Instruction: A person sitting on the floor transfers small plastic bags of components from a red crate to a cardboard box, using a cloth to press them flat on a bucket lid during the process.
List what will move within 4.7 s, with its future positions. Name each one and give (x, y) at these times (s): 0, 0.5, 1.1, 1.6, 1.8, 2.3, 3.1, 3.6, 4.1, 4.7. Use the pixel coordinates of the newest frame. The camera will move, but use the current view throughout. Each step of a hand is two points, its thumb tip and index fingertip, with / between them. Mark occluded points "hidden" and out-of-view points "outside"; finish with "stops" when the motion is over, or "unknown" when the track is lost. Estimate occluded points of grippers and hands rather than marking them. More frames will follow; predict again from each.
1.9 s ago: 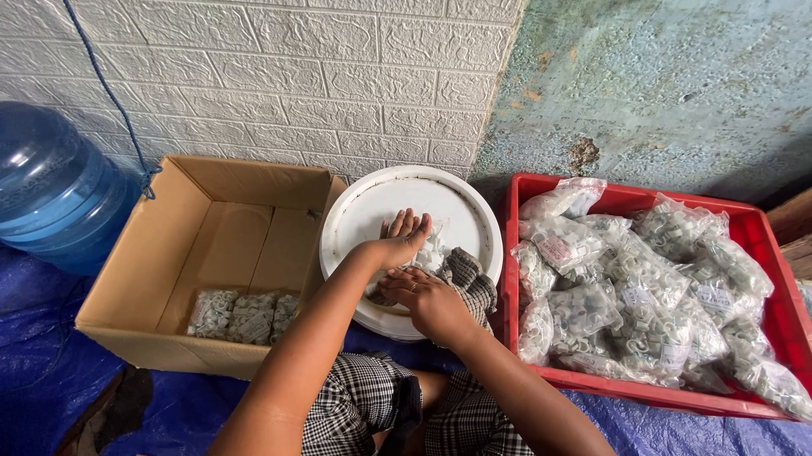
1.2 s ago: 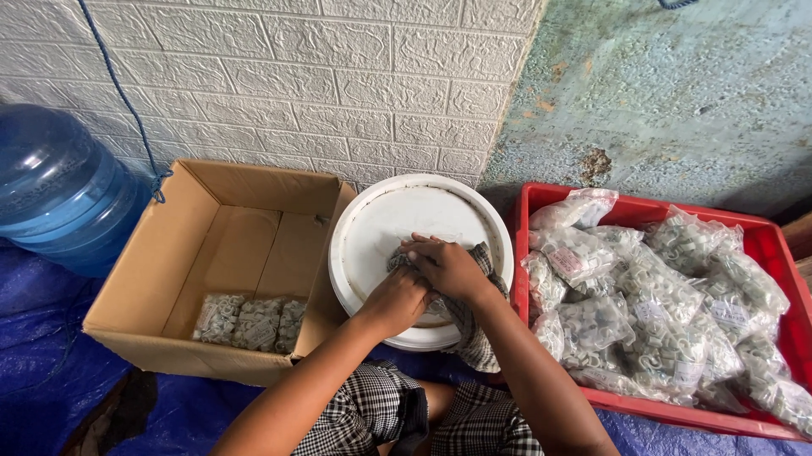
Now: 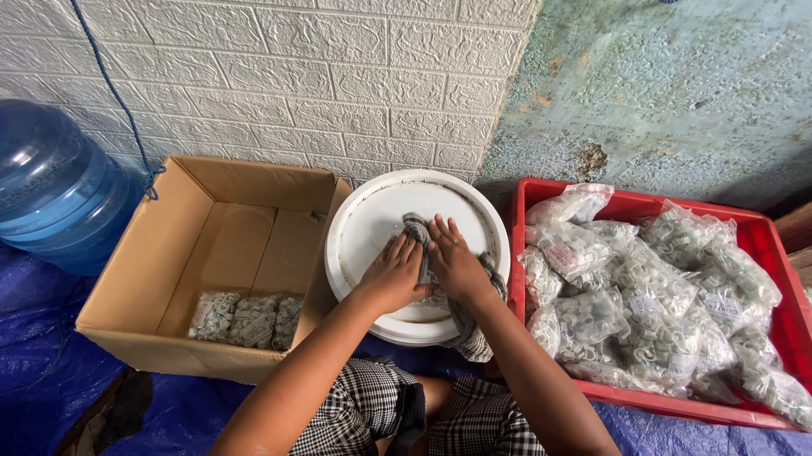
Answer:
black-and-white checkered cloth: (464, 298) (477, 282) (482, 280) (471, 304) (477, 306) (476, 291) (483, 269) stops
clear plastic bag of white clips: (422, 269) (424, 262) (421, 256) (421, 248) (426, 254) (417, 268) (423, 256) (419, 268) (413, 268) (425, 263)
left hand: (430, 288)/(419, 245) (425, 288)/(418, 231) (417, 243)/(416, 223) (428, 247)/(414, 219) (423, 252)/(413, 221) (421, 255)/(414, 227) (429, 260)/(415, 228) (408, 266)/(413, 253) (410, 312)/(411, 250) (433, 281)/(428, 240)
right hand: (430, 243)/(431, 221) (430, 278)/(419, 251) (428, 287)/(418, 280) (442, 267)/(425, 253) (462, 251)/(449, 233) (419, 252)/(418, 210) (430, 258)/(433, 224) (429, 276)/(425, 252) (414, 311)/(418, 270) (451, 262)/(447, 241)

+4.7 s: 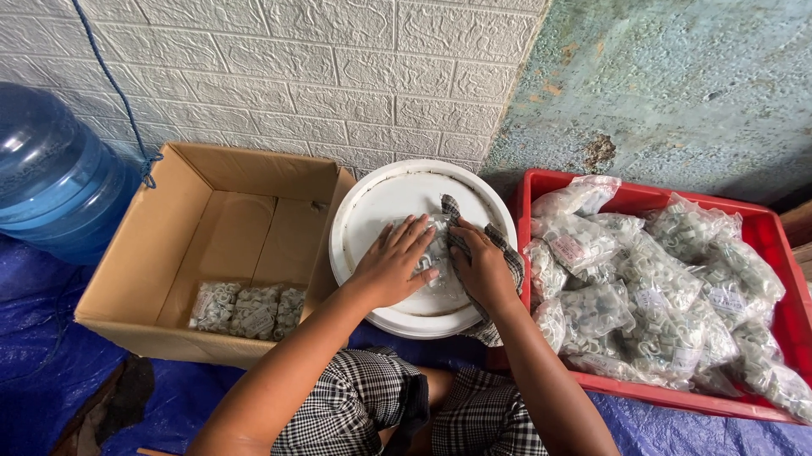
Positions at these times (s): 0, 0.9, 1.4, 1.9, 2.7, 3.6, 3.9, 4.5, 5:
black-and-white checkered cloth: (497, 256) (487, 251) (486, 249) (489, 253) (480, 265) (485, 255) (489, 245) (483, 255) (484, 258)
left hand: (437, 271)/(432, 229) (440, 277)/(411, 216) (433, 271)/(414, 219) (440, 269)/(416, 221) (429, 242)/(421, 214) (441, 285)/(414, 205) (437, 295)/(425, 210) (439, 288)/(423, 207) (433, 291)/(425, 208)
right hand: (456, 251)/(452, 230) (426, 237)/(418, 216) (421, 234)/(426, 206) (436, 250)/(429, 215) (418, 351)/(403, 284) (432, 241)/(421, 218) (420, 230)/(411, 219) (427, 250)/(419, 222) (428, 262)/(422, 231)

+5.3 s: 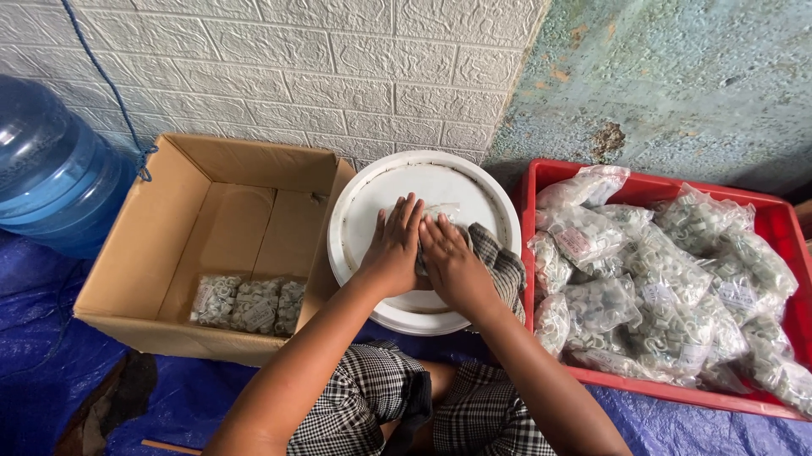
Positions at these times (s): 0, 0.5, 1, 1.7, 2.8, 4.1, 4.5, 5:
black-and-white checkered cloth: (492, 262) (492, 259) (498, 252) (496, 246) (500, 266) (504, 248) (500, 240) (504, 253)
left hand: (431, 282)/(421, 201) (434, 287)/(423, 206) (442, 290)/(426, 223) (442, 288)/(422, 211) (422, 281)/(420, 205) (429, 246)/(418, 198) (431, 250)/(420, 199) (439, 252)/(421, 205)
right hand: (426, 258)/(419, 225) (435, 248)/(436, 221) (433, 231)/(429, 207) (421, 229)/(408, 210) (431, 250)/(428, 216) (438, 236)/(430, 213) (425, 215)/(416, 204) (432, 230)/(436, 205)

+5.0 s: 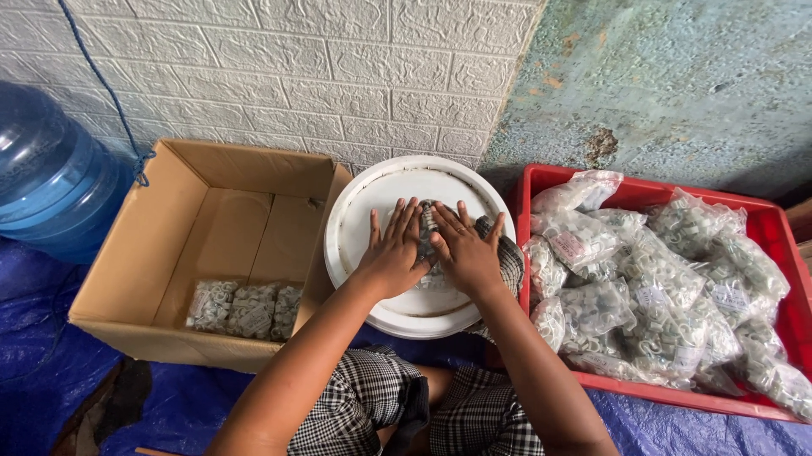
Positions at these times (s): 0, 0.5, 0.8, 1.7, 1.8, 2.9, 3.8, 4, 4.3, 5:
black-and-white checkered cloth: (500, 257) (511, 256) (509, 231) (498, 228) (498, 228) (498, 228) (484, 249) (485, 253) (485, 234) (488, 239)
left hand: (436, 256)/(417, 209) (434, 256)/(417, 211) (429, 252)/(413, 210) (425, 270)/(411, 222) (427, 264)/(414, 224) (435, 309)/(418, 236) (426, 275)/(406, 221) (424, 279)/(412, 220) (429, 275)/(408, 218) (436, 265)/(417, 214)
right hand: (429, 234)/(433, 209) (463, 229)/(473, 207) (467, 209)/(456, 170) (421, 263)/(422, 214) (424, 267)/(425, 219) (430, 319)/(427, 247) (431, 264)/(416, 249) (432, 282)/(424, 282) (423, 230)/(415, 217) (421, 269)/(410, 247)

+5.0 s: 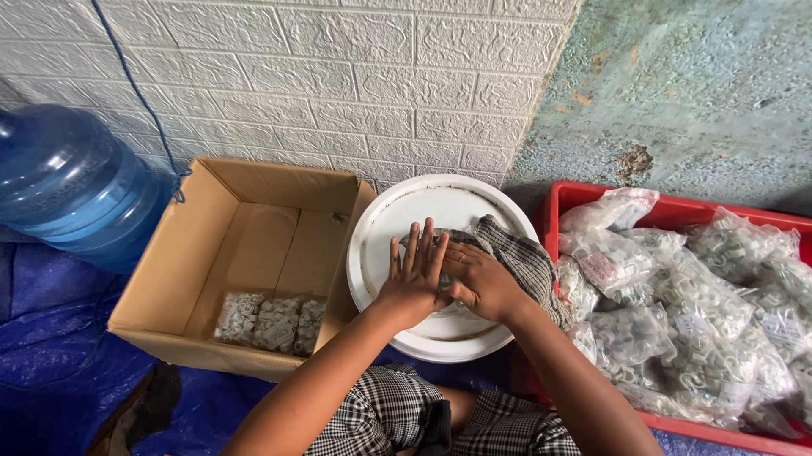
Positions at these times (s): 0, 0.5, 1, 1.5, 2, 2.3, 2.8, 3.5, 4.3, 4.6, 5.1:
black-and-white checkered cloth: (515, 262) (520, 279) (523, 283) (523, 276) (522, 272) (520, 285) (520, 263) (522, 248) stops
left hand: (460, 286)/(442, 233) (455, 292)/(434, 230) (467, 294)/(436, 231) (462, 293)/(438, 233) (461, 292)/(439, 236) (462, 302)/(439, 236) (466, 300)/(441, 237) (445, 319)/(433, 241) (430, 329)/(433, 234) (430, 325)/(431, 236) (428, 315)/(432, 236)
right hand: (446, 292)/(435, 267) (447, 320)/(439, 263) (468, 338)/(442, 287) (460, 286)/(448, 255) (451, 287)/(437, 248) (451, 311)/(449, 257) (456, 250)/(442, 223) (432, 322)/(439, 236) (434, 320)/(446, 225) (432, 331)/(440, 230) (435, 319)/(445, 231)

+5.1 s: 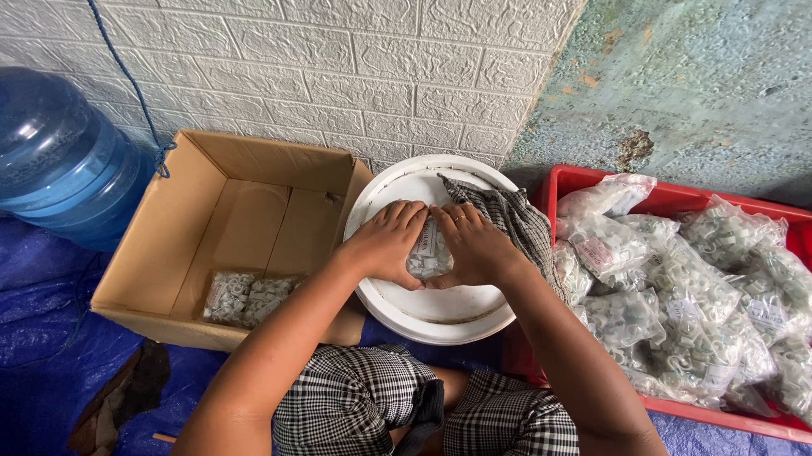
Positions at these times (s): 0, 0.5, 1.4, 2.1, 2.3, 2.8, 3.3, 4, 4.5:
clear plastic bag of white clips: (429, 247) (405, 240) (219, 261) (215, 285) (219, 284) (243, 275) (234, 274) (224, 296) (190, 290)
left hand: (420, 290)/(425, 212) (395, 283)/(400, 202) (223, 292)/(206, 226) (199, 279)/(208, 256) (193, 278)/(212, 254) (238, 287)/(248, 262) (232, 291)/(238, 269) (215, 304)/(224, 274) (191, 315)/(189, 255)
right hand: (427, 295)/(438, 207) (405, 283)/(414, 193) (225, 290)/(218, 219) (224, 306)/(220, 253) (223, 305)/(226, 252) (224, 308)/(228, 263) (227, 305)/(224, 265) (211, 323)/(224, 268) (193, 316)/(187, 253)

